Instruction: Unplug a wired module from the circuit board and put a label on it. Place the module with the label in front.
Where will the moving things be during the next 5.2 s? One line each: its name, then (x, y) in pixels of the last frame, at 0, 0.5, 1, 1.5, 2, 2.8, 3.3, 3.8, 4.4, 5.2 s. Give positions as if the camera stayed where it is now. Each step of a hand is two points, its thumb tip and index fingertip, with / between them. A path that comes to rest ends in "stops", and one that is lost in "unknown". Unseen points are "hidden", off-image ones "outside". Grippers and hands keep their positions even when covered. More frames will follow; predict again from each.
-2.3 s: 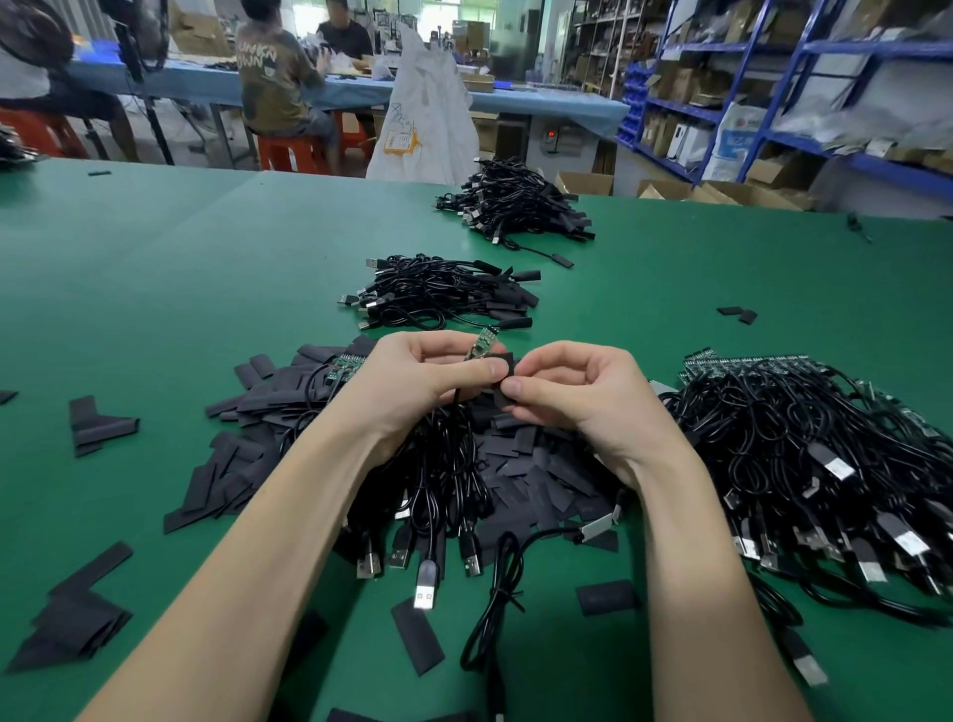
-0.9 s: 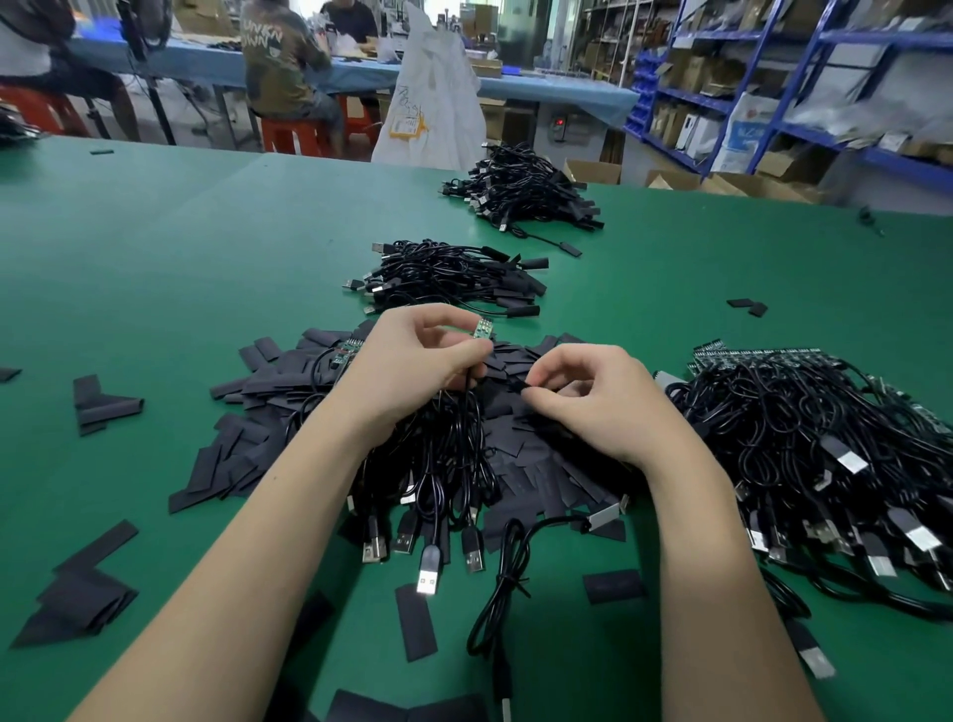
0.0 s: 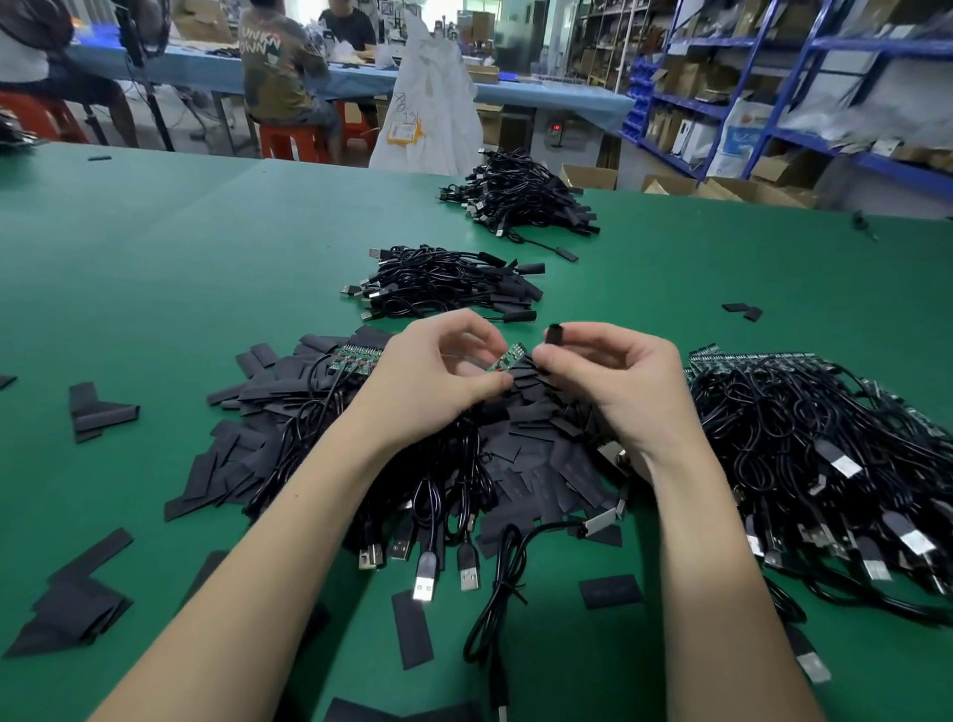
black USB cable with small green module: (468, 438) (480, 439) (486, 431) (484, 431) (487, 440) (484, 443) (485, 441) (483, 395) (483, 299) (449, 286)
black sleeve label: (554, 335) (578, 317) (581, 322) (573, 329) (563, 333) (552, 332) (541, 330) (522, 274) (515, 258) hidden
green circuit board strip with cables: (357, 359) (357, 359) (357, 359) (357, 359) (357, 359) (357, 359) (357, 359) (357, 359) (357, 359) (419, 376)
left hand: (511, 384)/(501, 359) (532, 365)/(540, 352) (528, 362)/(540, 344) (530, 367)/(544, 350) (538, 370)/(535, 341) (531, 364)/(524, 344) (529, 364)/(515, 350) (521, 302)/(511, 312) (492, 283)/(488, 256) (421, 356)/(416, 356)
right hand: (533, 359)/(546, 337) (570, 326)/(574, 308) (576, 330)/(583, 310) (568, 337)/(569, 313) (560, 335)/(558, 318) (547, 336)/(544, 324) (535, 329)/(540, 303) (586, 296)/(591, 279) (576, 327)/(564, 324) (448, 375)/(448, 369)

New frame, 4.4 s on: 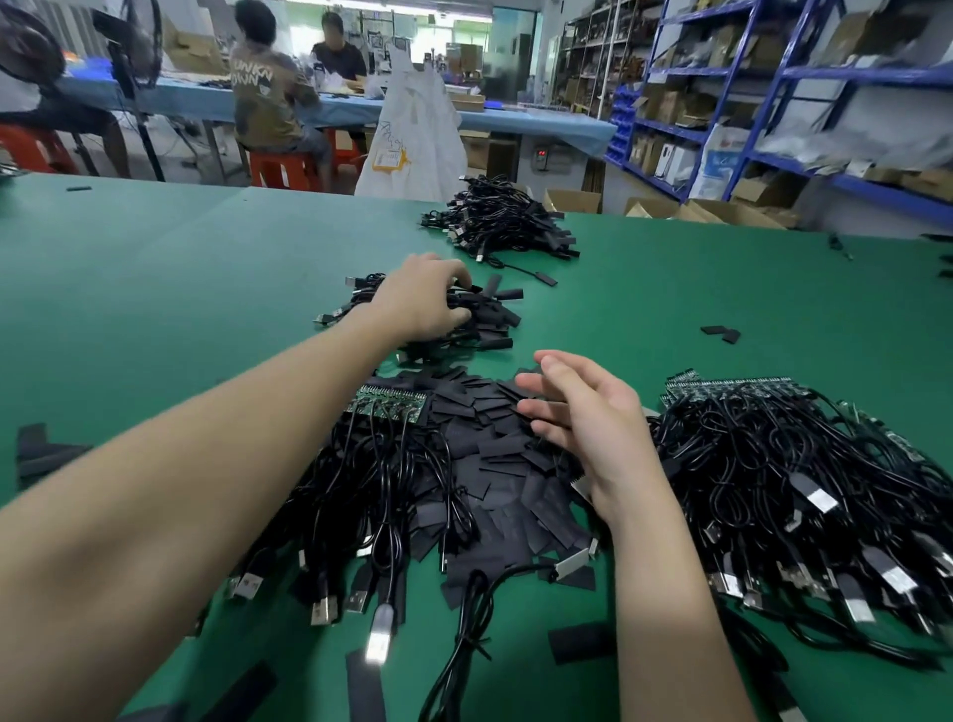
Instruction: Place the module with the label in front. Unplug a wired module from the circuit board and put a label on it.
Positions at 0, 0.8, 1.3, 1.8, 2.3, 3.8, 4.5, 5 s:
black USB cable with small green module: (459, 327) (419, 317) hidden hidden hidden hidden hidden hidden
black USB cable with small green module: (435, 476) (435, 476) (432, 489) (394, 491) (424, 488) (432, 501) (442, 504) (443, 505)
black sleeve label: hidden hidden hidden hidden hidden (509, 404) (520, 368) (519, 373)
green circuit board strip with cables: (387, 403) (394, 413) hidden hidden hidden (323, 413) stops
left hand: (466, 312)/(463, 284) (391, 389)/(387, 388) (399, 337)/(386, 394) (396, 339)/(377, 407) (447, 408)/(449, 392) (481, 403)/(480, 386) (494, 425)/(491, 398) (494, 422)/(486, 391)
right hand: (547, 358)/(535, 355) (417, 409)/(417, 403) (383, 407)/(396, 405) (383, 405)/(389, 402) (496, 394)/(488, 391) (506, 414)/(507, 394) (516, 372)/(522, 356) (522, 376)/(517, 363)

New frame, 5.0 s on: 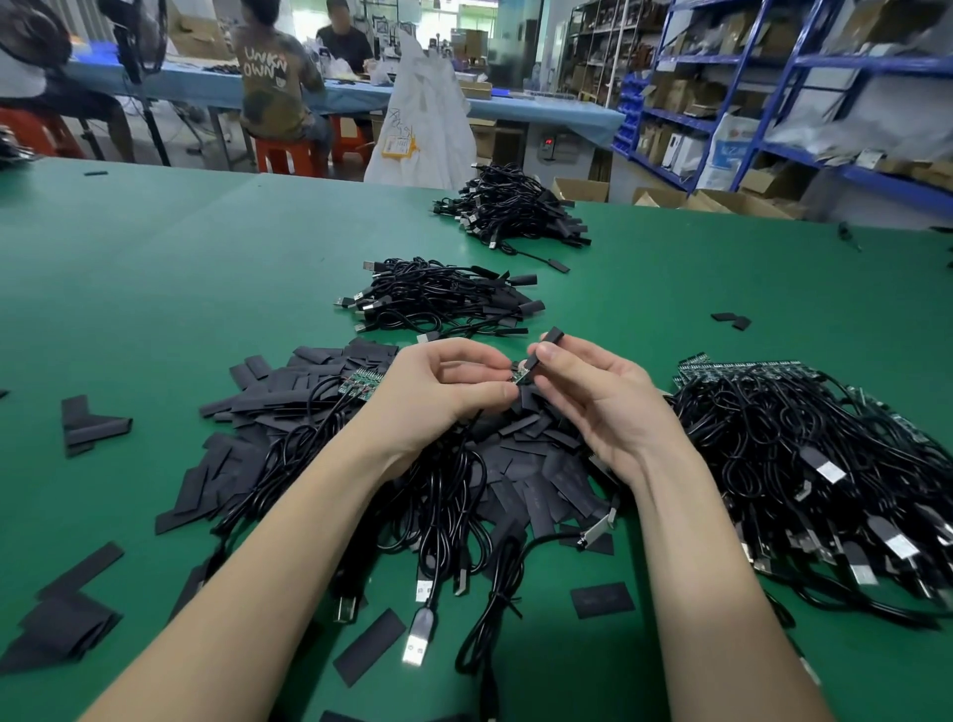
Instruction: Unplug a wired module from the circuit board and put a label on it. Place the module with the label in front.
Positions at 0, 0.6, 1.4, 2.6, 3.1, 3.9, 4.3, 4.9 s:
black sleeve label: (542, 350) (537, 359) (532, 353) (528, 354) (528, 356) (516, 354) (517, 356) (526, 337)
left hand: (516, 397)/(509, 367) (512, 393)/(503, 371) (507, 397)/(498, 371) (513, 389)/(499, 370) (509, 383)/(503, 374) (511, 374)/(499, 376) (504, 381)/(499, 379) (513, 362)/(502, 366)
right hand: (545, 352)/(539, 341) (542, 361)/(537, 351) (532, 358)/(535, 343) (533, 358)/(525, 349) (529, 357)/(523, 349) (517, 347)/(519, 326) (517, 349)/(522, 331) (552, 312)/(539, 311)

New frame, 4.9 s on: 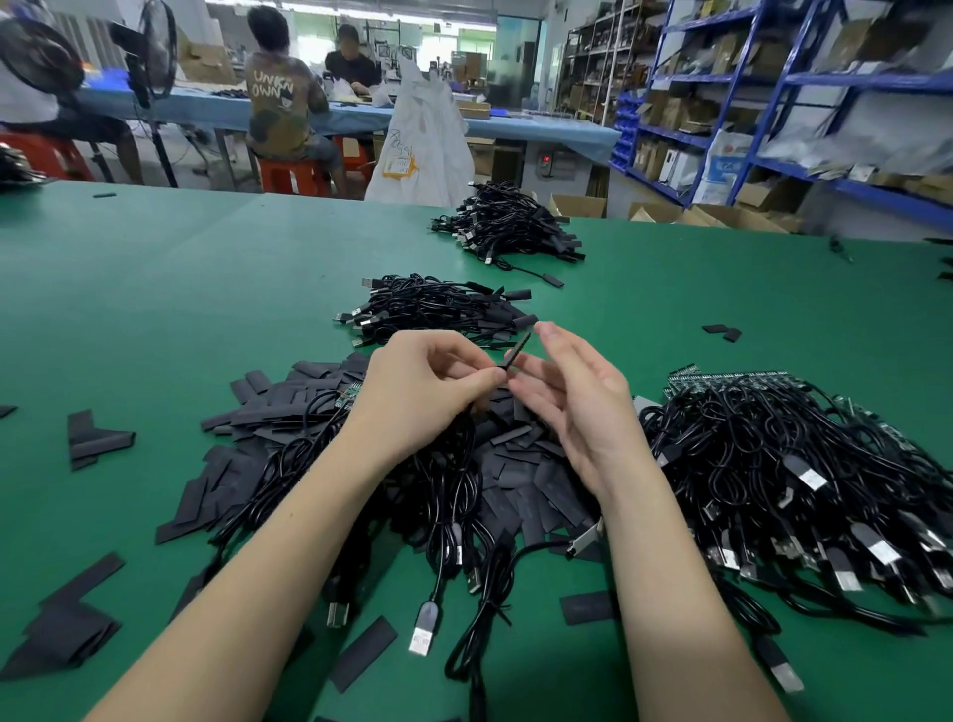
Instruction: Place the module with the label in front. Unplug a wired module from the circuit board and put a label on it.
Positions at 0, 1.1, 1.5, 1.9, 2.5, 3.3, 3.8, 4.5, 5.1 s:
black USB cable with small green module: (463, 464) (454, 321) (461, 318) (443, 309) hidden hidden hidden hidden hidden
black USB cable with small green module: hidden (454, 480) (454, 480) (454, 480) (453, 482) (454, 481) (465, 465) stops
green circuit board strip with cables: (347, 399) (347, 399) (347, 399) (378, 395) (417, 391) (423, 397) (394, 398) (355, 400) (355, 400)
left hand: (504, 374)/(494, 378) (459, 292)/(460, 278) (464, 307)/(451, 321) (447, 352)/(441, 367) (420, 333)/(385, 386) (441, 325)/(401, 390) (473, 360)/(470, 359) (457, 385)/(460, 371) (466, 389)/(467, 376)
right hand: (541, 326)/(530, 325) (563, 342)/(542, 350) (550, 348)/(531, 354) (453, 395)/(444, 399) (416, 393)/(428, 387) (421, 397)/(428, 392) (475, 369)/(478, 366) (511, 385)/(510, 378) (513, 379)/(512, 361)

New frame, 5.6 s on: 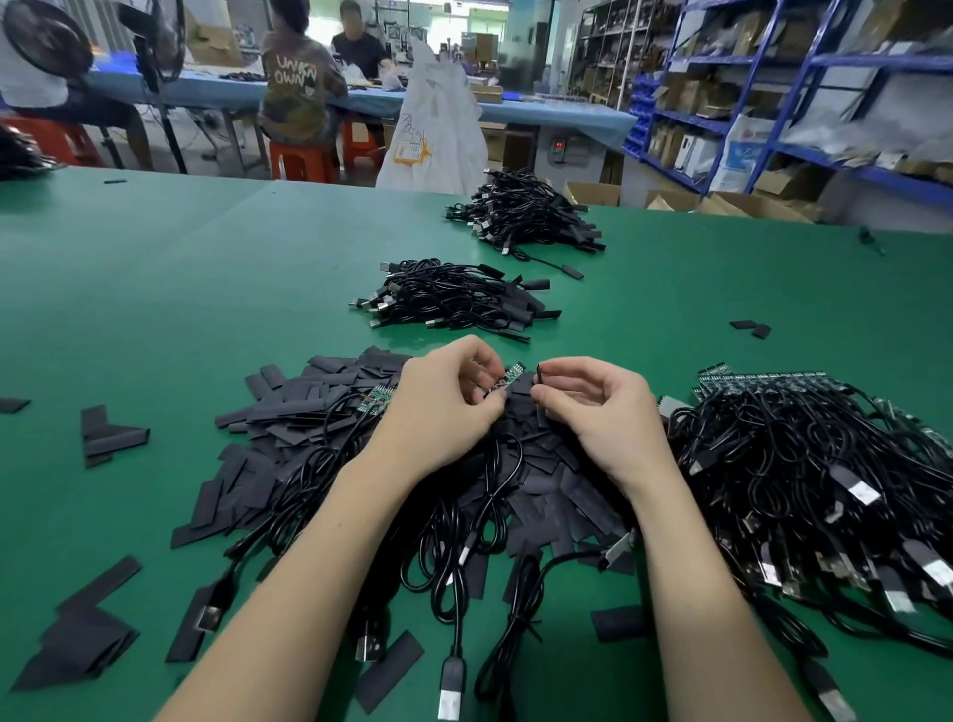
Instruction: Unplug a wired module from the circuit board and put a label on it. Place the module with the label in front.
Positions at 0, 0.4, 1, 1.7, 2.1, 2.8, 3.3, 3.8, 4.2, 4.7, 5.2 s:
black sleeve label: (538, 377) (543, 375) (568, 349) (549, 358) stops
left hand: (501, 393)/(500, 379) (500, 396)/(501, 383) (517, 395)/(516, 384) (524, 390)/(526, 372) (527, 388)/(521, 380) (530, 394)/(521, 376) (534, 385)/(529, 375) (532, 389)/(527, 391) (536, 399)/(525, 395) (536, 395)/(529, 384) (533, 396)/(523, 389)
right hand: (530, 396)/(538, 370) (533, 391)/(544, 372) (562, 354)/(570, 340) (552, 362)/(549, 346) (548, 365)/(545, 343) (547, 362)/(549, 341) (562, 360)/(559, 344) (561, 364)/(555, 351) (561, 362)/(554, 343) (557, 364)/(552, 340) (550, 361)/(552, 332)

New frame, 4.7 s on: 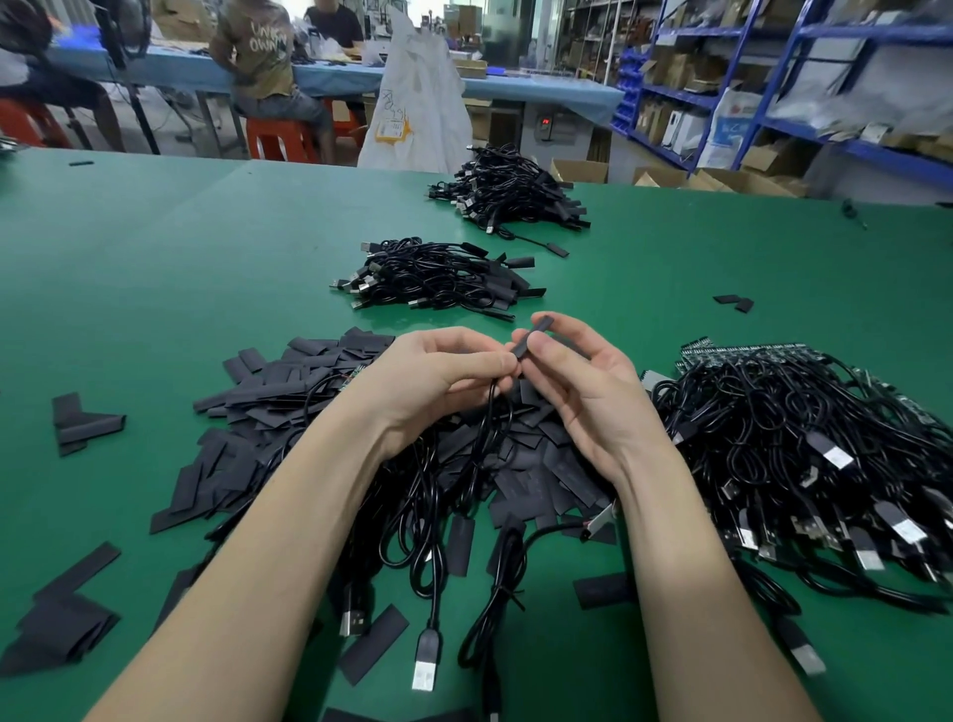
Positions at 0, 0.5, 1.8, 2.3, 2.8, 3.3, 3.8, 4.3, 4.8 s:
black USB cable with small green module: (479, 447) (478, 446) (450, 301) (439, 281) hidden hidden hidden hidden hidden
black USB cable with small green module: hidden hidden (423, 525) (423, 525) (426, 526) (428, 536) (446, 526) (448, 545) (446, 548)
green circuit board strip with cables: (351, 378) (351, 378) (351, 378) (425, 396) hidden hidden hidden (391, 390) (391, 390)
left hand: (515, 370)/(508, 359) (513, 371)/(502, 365) (485, 258)/(476, 239) (437, 337)/(414, 373) (439, 321)/(409, 364) (436, 298)/(406, 381) (467, 305)/(467, 334) (524, 378)/(511, 363) (510, 389)/(522, 371)
right hand: (535, 338)/(531, 315) (528, 335)/(530, 307) (581, 312)/(553, 319) (482, 343)/(477, 355) (424, 384)/(434, 380) (424, 383)/(429, 379) (483, 341)/(483, 340) (542, 325)/(543, 328) (410, 370)/(384, 367)

